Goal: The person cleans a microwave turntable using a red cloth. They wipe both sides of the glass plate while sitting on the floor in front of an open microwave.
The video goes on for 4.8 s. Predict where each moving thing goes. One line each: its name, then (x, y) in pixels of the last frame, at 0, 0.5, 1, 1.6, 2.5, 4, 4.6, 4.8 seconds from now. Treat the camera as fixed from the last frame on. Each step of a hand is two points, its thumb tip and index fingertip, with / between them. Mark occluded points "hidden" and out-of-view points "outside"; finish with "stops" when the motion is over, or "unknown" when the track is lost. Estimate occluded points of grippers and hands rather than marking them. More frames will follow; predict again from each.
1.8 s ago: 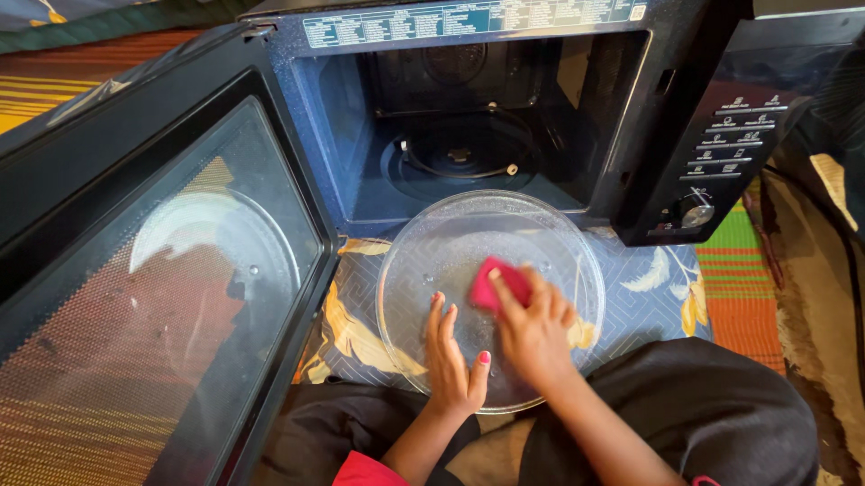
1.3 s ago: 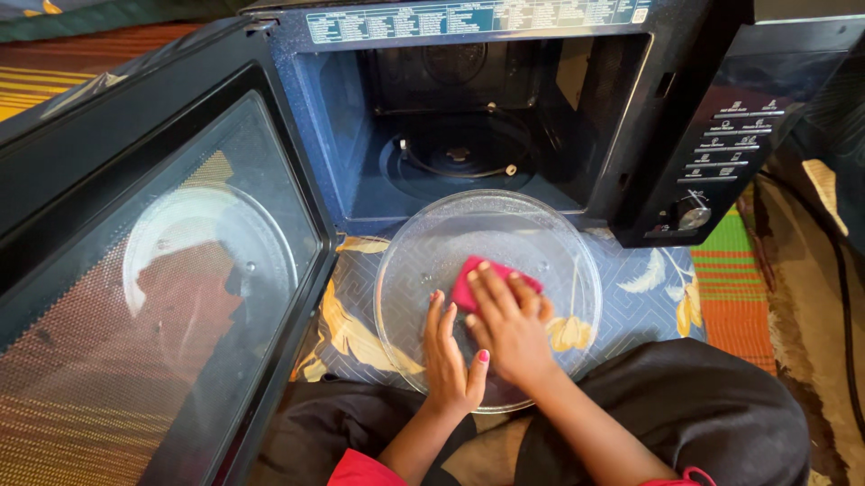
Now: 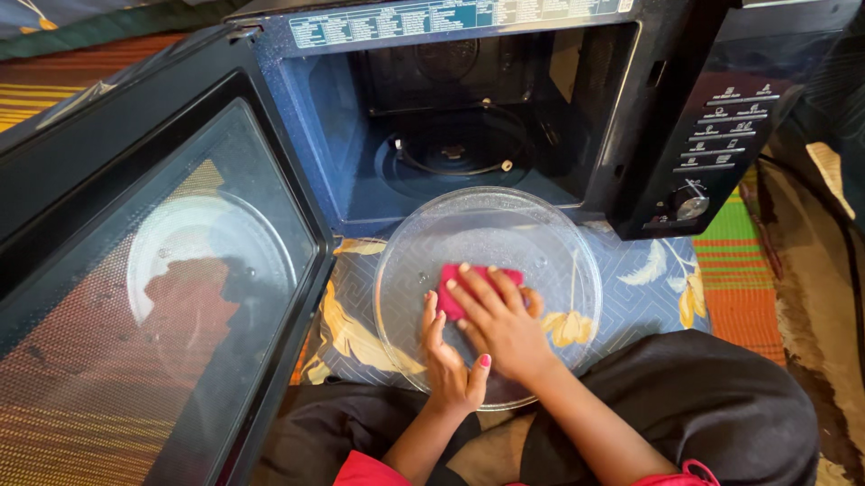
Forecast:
red cloth: (473, 289) (506, 267) (475, 285) (494, 256) (511, 252) (478, 307) (531, 323) (543, 303)
left hand: (484, 354)/(441, 311) (487, 354)/(444, 310) (483, 351)/(441, 310) (483, 349)/(441, 308) (481, 346)/(439, 307) (488, 369)/(456, 323) (497, 334)/(461, 299) (500, 335)/(463, 293)
right hand: (464, 323)/(456, 282) (484, 300)/(490, 255) (462, 315)/(456, 275) (473, 290)/(475, 248) (483, 281)/(496, 239) (458, 358)/(444, 330) (530, 345)/(518, 311) (539, 322)/(544, 287)

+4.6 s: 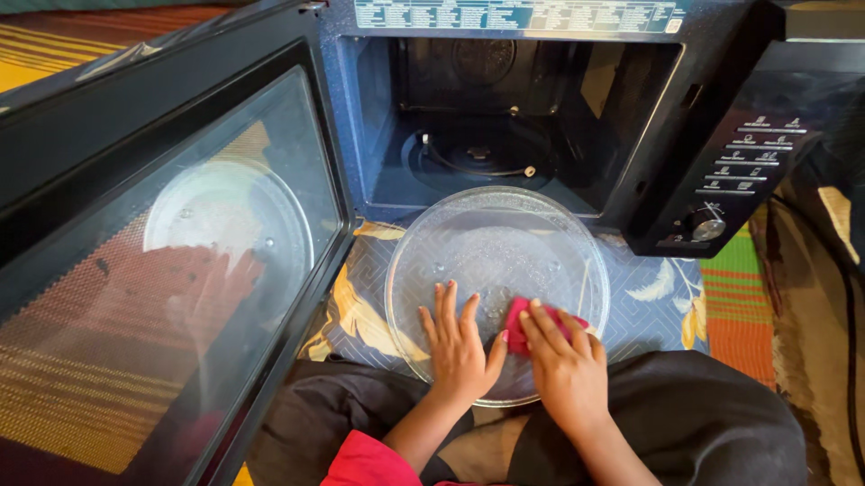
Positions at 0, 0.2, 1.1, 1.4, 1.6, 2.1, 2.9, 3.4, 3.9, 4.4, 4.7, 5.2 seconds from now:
red cloth: (538, 325) (551, 306) (541, 248) (541, 240) (542, 235) (529, 232) (498, 231) (483, 228) (449, 244) (438, 291) (442, 278) (520, 243)
left hand: (502, 333)/(471, 294) (506, 334)/(474, 289) (508, 335)/(477, 291) (509, 331)/(478, 289) (510, 331)/(480, 289) (517, 338)/(483, 295) (441, 279)/(418, 256) (398, 243)/(411, 234) (400, 238)/(413, 234) (402, 239)/(411, 234) (407, 246)/(404, 234) (452, 276)/(434, 233)
right hand: (535, 347)/(526, 312) (546, 325)/(554, 291) (513, 263)/(536, 231) (515, 256)/(536, 222) (516, 251)/(536, 215) (496, 245)/(521, 210) (473, 251)/(484, 211) (460, 255)/(469, 216) (431, 274)/(431, 237) (425, 329)/(411, 292) (438, 305)/(421, 266) (523, 266)/(526, 224)

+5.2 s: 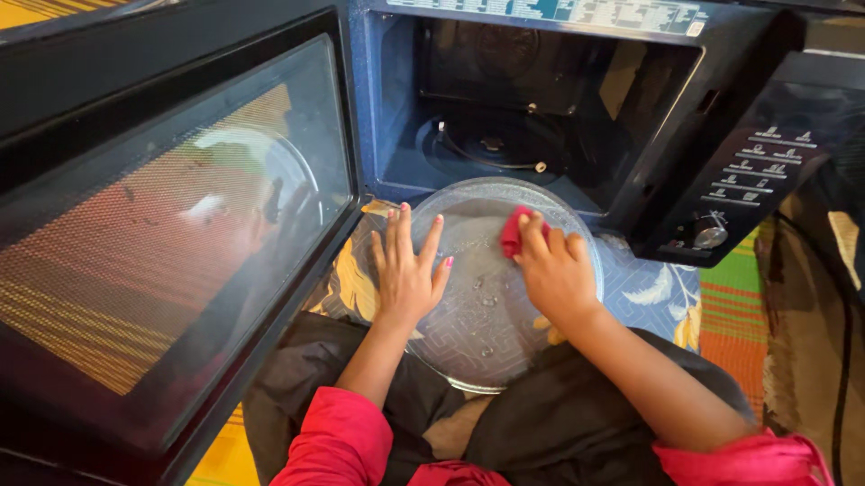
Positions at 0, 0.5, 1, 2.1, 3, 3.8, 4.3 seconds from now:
red cloth: (519, 234) (551, 265) (532, 209) (523, 204) (515, 198) (541, 214) (510, 201)
left hand: (450, 259)/(436, 215) (496, 293)/(481, 242) (494, 295)/(481, 244) (498, 302)/(485, 251) stops
right hand: (520, 256)/(527, 215) (527, 304)/(568, 257) (514, 244)/(545, 187) (503, 235)/(536, 180) (489, 227)/(516, 171) (518, 238)/(554, 186) (493, 230)/(523, 175)

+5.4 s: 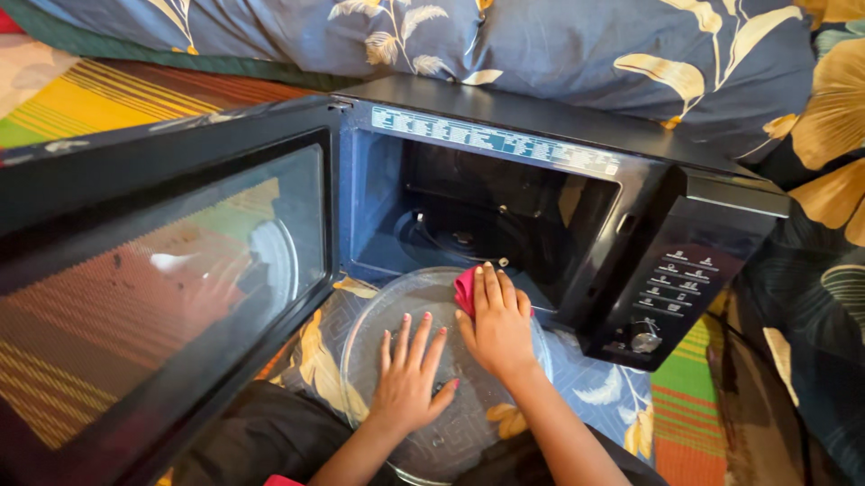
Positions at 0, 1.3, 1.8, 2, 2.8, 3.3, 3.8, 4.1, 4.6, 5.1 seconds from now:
red cloth: (473, 290) (508, 332) (472, 308) (456, 301) (422, 299) (407, 305) (396, 309) (386, 316) (379, 330) (375, 352)
left hand: (455, 383)/(439, 328) (514, 311)/(512, 279) (480, 286)/(477, 261) (462, 281)/(458, 255) (429, 283)/(426, 252) (412, 287)/(410, 256) (400, 294)/(397, 260) (390, 303)/(385, 268) (381, 318)/(371, 281) (374, 341)/(352, 306)
right hand: (459, 315)/(481, 270) (491, 375)/(532, 295) (488, 374)/(532, 297) (488, 373)/(532, 296) (487, 370)/(532, 300) stops

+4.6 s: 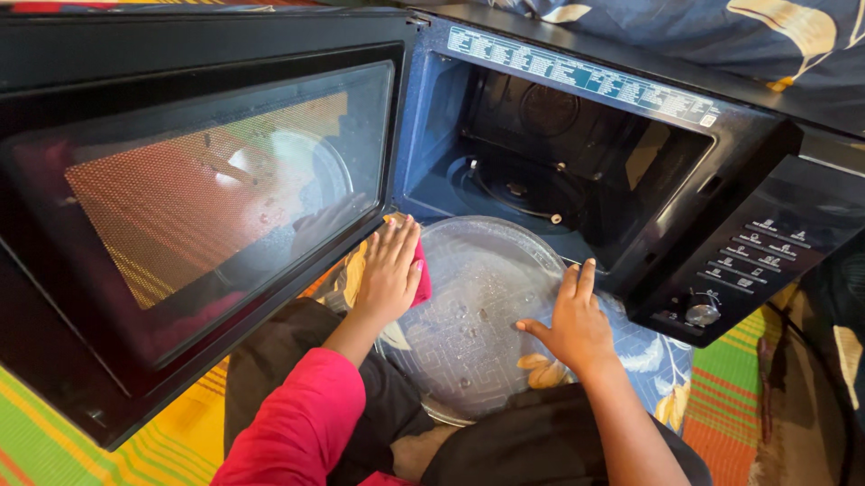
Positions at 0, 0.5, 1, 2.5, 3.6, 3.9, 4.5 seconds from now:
red cloth: (415, 274) (408, 296) (408, 324) (515, 254) (485, 243) (462, 253) (423, 267)
left hand: (418, 263)/(413, 225) (409, 285)/(391, 248) (416, 320)/(383, 285) (530, 245)/(507, 196) (502, 239)/(477, 190) unknown

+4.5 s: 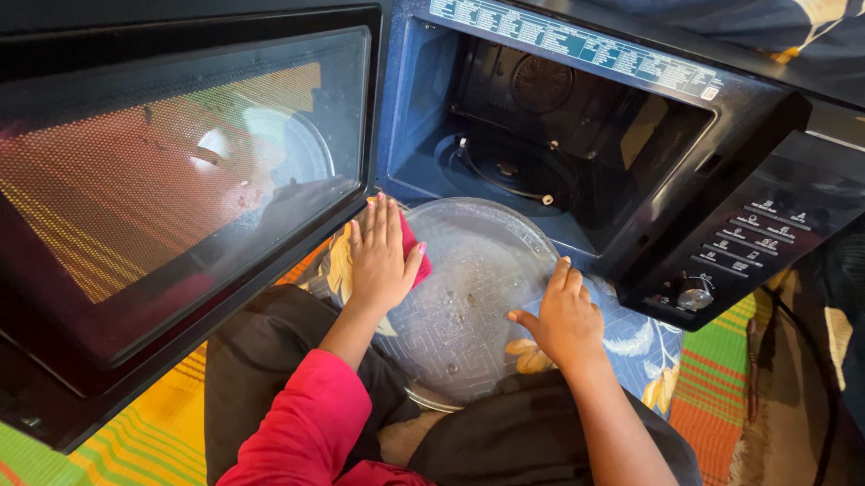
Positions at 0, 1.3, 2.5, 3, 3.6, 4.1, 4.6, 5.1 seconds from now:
red cloth: (411, 252) (466, 317) (530, 340) (536, 357) (686, 301) (798, 349) (749, 414) (778, 349)
round glass turntable plate: (462, 304) (462, 304) (458, 307) (462, 304) (532, 292) (684, 348) (688, 349) (693, 350)
left hand: (421, 246)/(389, 203) (474, 352)/(461, 280) (405, 234)/(397, 237) (381, 254)/(375, 257) (439, 321)/(431, 301) (678, 444)/(622, 326) outside/(666, 402) (671, 372)/(612, 337)
right hand: (510, 318)/(571, 259) (461, 332)/(484, 282) (500, 356)/(561, 314) (538, 334)/(575, 326) (613, 271)/(703, 240) (788, 381)/(848, 284) (753, 395)/(724, 371) outside/(778, 305)

